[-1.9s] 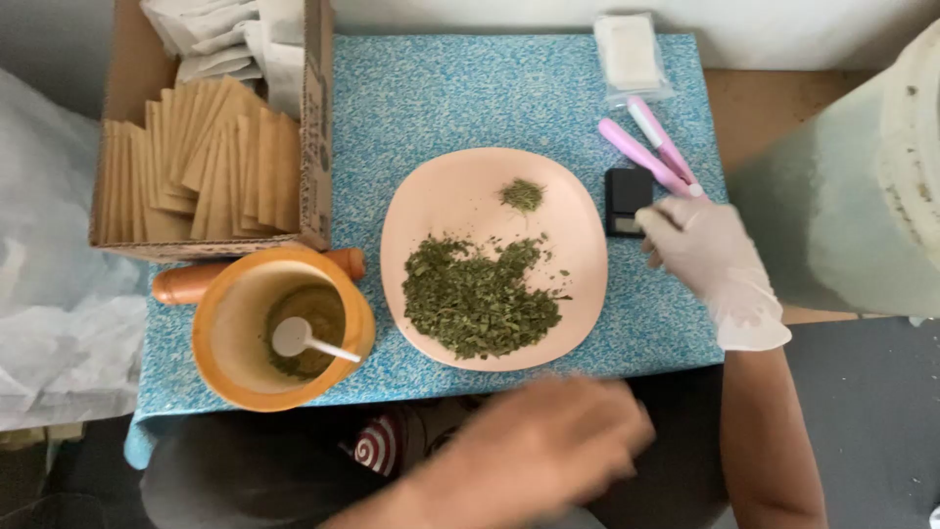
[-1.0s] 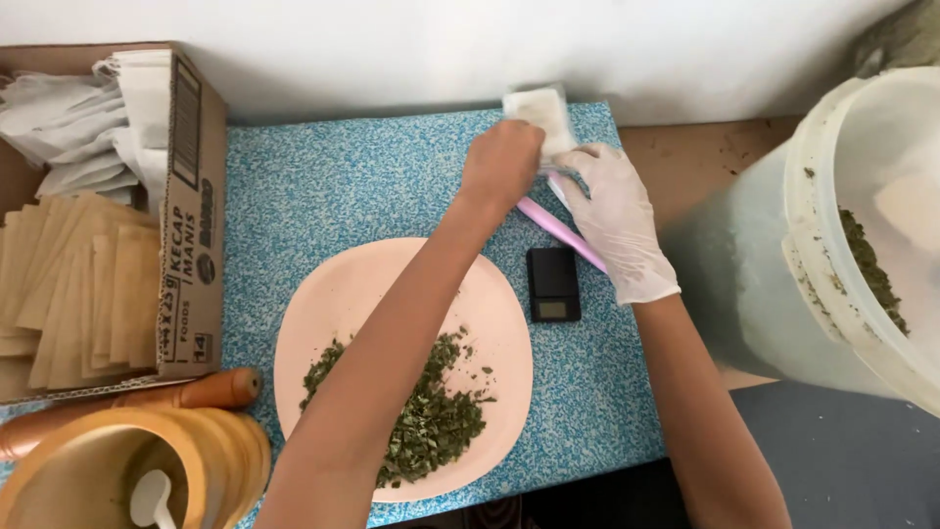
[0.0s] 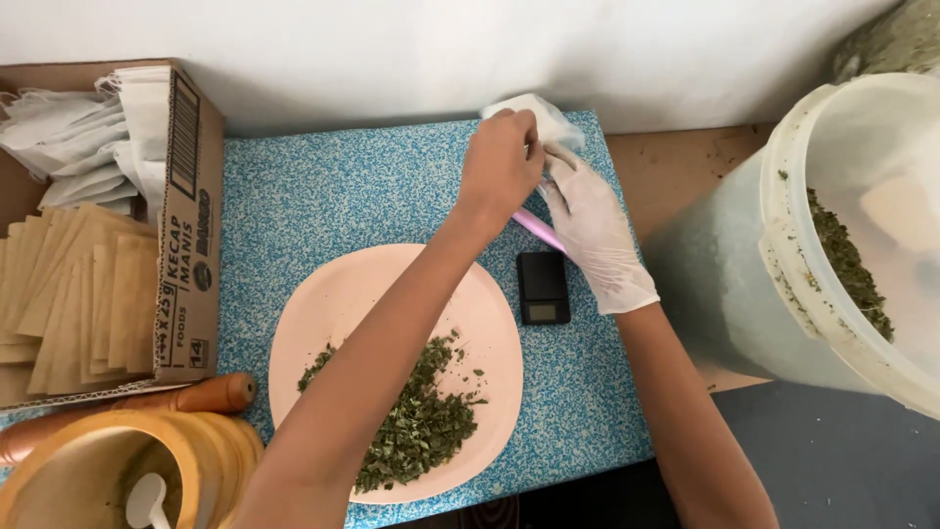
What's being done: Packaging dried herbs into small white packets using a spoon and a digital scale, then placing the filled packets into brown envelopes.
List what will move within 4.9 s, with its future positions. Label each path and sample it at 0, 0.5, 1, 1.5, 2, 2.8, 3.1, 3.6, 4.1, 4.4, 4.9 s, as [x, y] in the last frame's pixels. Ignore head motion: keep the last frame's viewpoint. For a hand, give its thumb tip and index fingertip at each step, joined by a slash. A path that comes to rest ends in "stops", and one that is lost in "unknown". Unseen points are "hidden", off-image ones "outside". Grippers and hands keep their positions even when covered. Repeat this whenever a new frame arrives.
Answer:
clear plastic pack of empty white tea bags: [540, 125] [543, 151] [556, 164] [549, 162] [546, 157] [525, 138] [520, 156] stops
white drawstring tea bag: hidden hidden hidden hidden [559, 173] [568, 174] [475, 274] [350, 366] [339, 413] [351, 425] [339, 449]
left hand: [532, 146]/[529, 149] [547, 172]/[546, 170] [551, 215]/[562, 153] [526, 193]/[561, 162] [530, 191]/[561, 164] [502, 171]/[511, 100] [408, 307]/[438, 293] [341, 405]/[335, 413] [350, 458]/[344, 464] [350, 474]/[344, 474] [361, 489]/[357, 494]
right hand: [545, 181]/[532, 157] [552, 191]/[562, 186] [564, 194]/[576, 191] [551, 205]/[567, 195] [565, 191]/[569, 181] [611, 160]/[613, 153] [510, 244]/[513, 243] [400, 388]/[416, 346] [362, 452]/[363, 435] [365, 470]/[364, 441] [372, 474]/[370, 460]

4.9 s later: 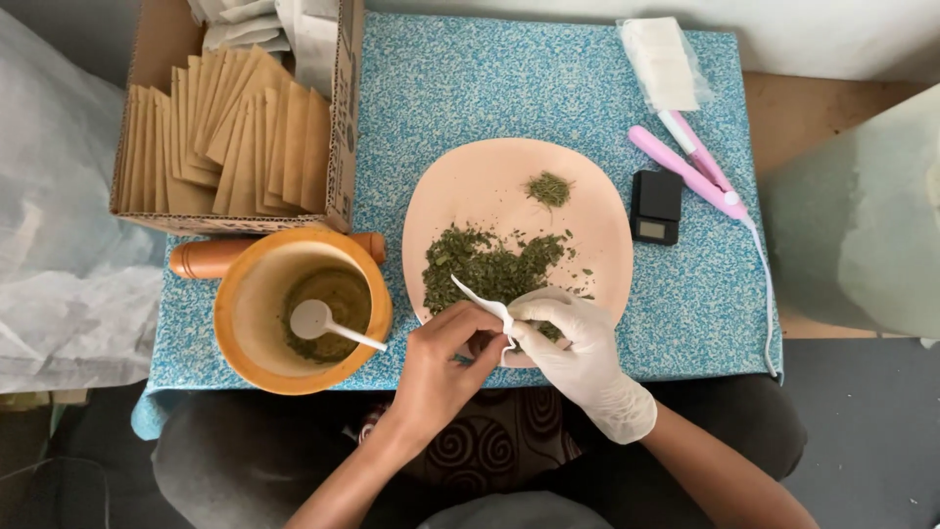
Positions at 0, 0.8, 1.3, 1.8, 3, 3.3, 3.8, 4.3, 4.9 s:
white drawstring tea bag: [485, 303] [513, 302] [502, 316] [493, 304] [484, 326] [494, 326] [507, 351] [505, 369] [510, 354]
left hand: [506, 336]/[505, 338] [495, 331]/[489, 346] [511, 351]/[498, 367] [492, 337]/[476, 358] [469, 328]/[465, 266] [490, 338]/[497, 297] [508, 338]/[509, 316] [512, 340]/[500, 350] [503, 347]/[516, 338]
right hand: [509, 329]/[507, 318] [515, 336]/[508, 333] [505, 358]/[512, 340] [531, 330]/[507, 330] [511, 345]/[512, 333] [533, 331]/[547, 354] [520, 336]/[515, 336] [497, 348]/[488, 298] [497, 350]/[504, 278]

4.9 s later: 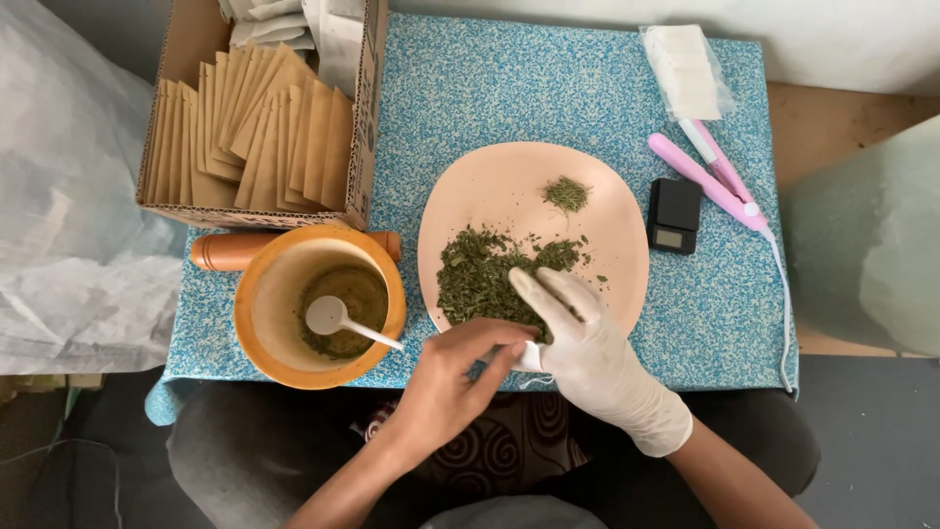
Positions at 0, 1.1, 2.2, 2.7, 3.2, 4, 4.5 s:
white drawstring tea bag: [524, 357] [536, 354] [493, 343] [491, 335] [490, 326] [523, 282] [508, 304]
white plastic spoon: [350, 325] [350, 325] [350, 325] [332, 328] [610, 244] [649, 227] [596, 249]
left hand: [519, 349]/[533, 342] [519, 346]/[539, 323] [512, 355]/[510, 296] [482, 340]/[481, 286] [501, 339]/[505, 290] [528, 300]/[533, 242] [515, 319]/[512, 267]
right hand: [510, 352]/[521, 280] [524, 334]/[510, 281] [478, 353]/[450, 315] [463, 282]/[426, 305] [654, 253]/[636, 252] [666, 232]/[654, 235] [611, 243]/[612, 263]

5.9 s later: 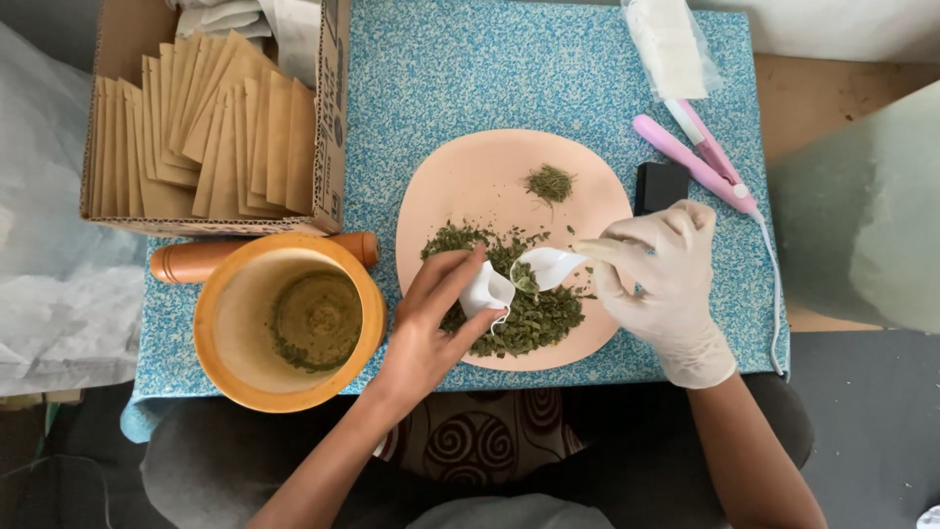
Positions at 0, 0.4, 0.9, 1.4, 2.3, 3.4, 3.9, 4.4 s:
white plastic spoon: [579, 257] [568, 269] [563, 277] [560, 283] [580, 274] [623, 226] [588, 222] [568, 241]
left hand: [499, 311]/[481, 250] [500, 311]/[482, 249] [502, 314]/[496, 265] [508, 321]/[501, 272] [507, 326]/[492, 274] [497, 318]/[475, 260] stops
right hand: [616, 247]/[578, 249] [611, 258]/[573, 267] [602, 270]/[566, 265] [597, 268]/[574, 279] [615, 326]/[670, 236] [634, 225]/[623, 217] [594, 224]/[590, 214] [570, 245]/[570, 237]

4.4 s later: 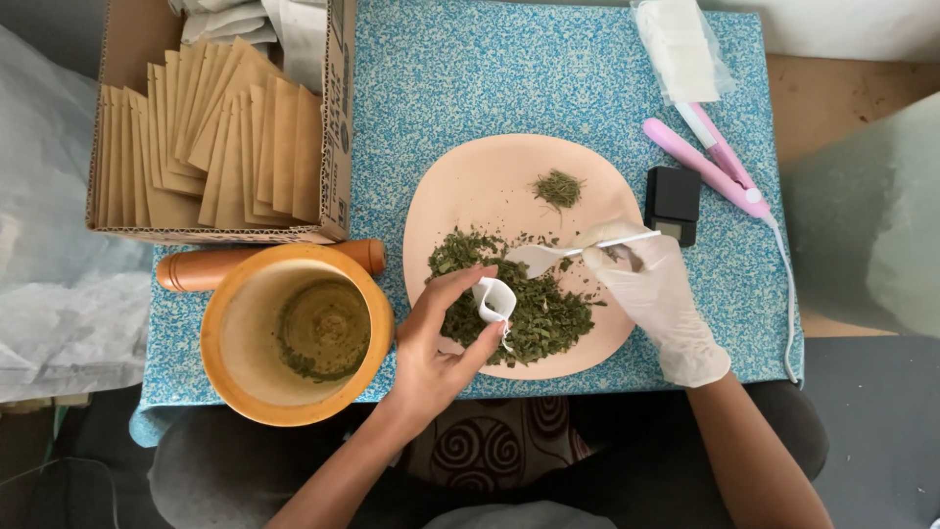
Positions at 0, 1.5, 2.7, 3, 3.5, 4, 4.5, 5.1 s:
white drawstring tea bag: [493, 301] [494, 297] [479, 312] [483, 312] [487, 314] [499, 320] [506, 327] [495, 315]
white plastic spoon: [577, 250] [606, 254] [596, 282] [596, 288] [592, 298] [579, 307] [586, 313] [649, 279]
left hand: [500, 321]/[480, 269] [500, 319]/[479, 261] [500, 325]/[475, 266] [500, 324]/[480, 267] [504, 324]/[487, 274] [516, 331]/[505, 282] [524, 342]/[515, 292] [501, 328]/[488, 272]
right hand: [579, 252]/[579, 244] [616, 245]/[608, 240] [605, 283]/[601, 275] [601, 287]/[595, 280] [581, 300]/[579, 286] [571, 308]/[567, 294] [577, 310]/[572, 298] [670, 266]/[654, 267]

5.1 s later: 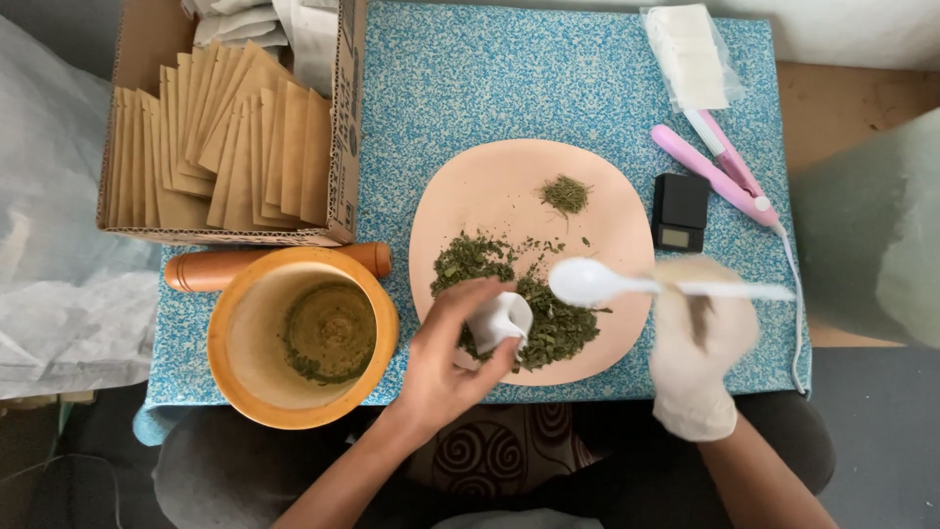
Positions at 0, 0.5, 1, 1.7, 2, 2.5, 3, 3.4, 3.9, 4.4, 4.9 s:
white drawstring tea bag: [501, 320] [491, 300] [491, 296] [492, 296] [491, 296] [491, 298] [499, 313] [502, 321] [498, 317] [499, 319] [504, 324]
white plastic spoon: [656, 287] [580, 251] [570, 269] [579, 265] [581, 268] [584, 274] [580, 284] stops
left hand: [507, 333]/[495, 277] [495, 320]/[472, 265] [496, 318]/[473, 263] [498, 317]/[478, 266] [499, 318]/[478, 269] [497, 319]/[479, 270] [509, 330]/[491, 279] [512, 338]/[489, 287] [506, 333]/[483, 282] [507, 335]/[482, 285] [514, 338]/[491, 289]
right hand: [678, 274]/[662, 275] [584, 254]/[571, 253] [569, 269]/[559, 262] [578, 268]/[572, 259] [579, 268]/[575, 259] [579, 274]/[570, 269] [578, 280]/[566, 283] [577, 278]/[568, 277] [581, 273]/[569, 270] [586, 273]/[571, 264] [578, 277]/[568, 274]

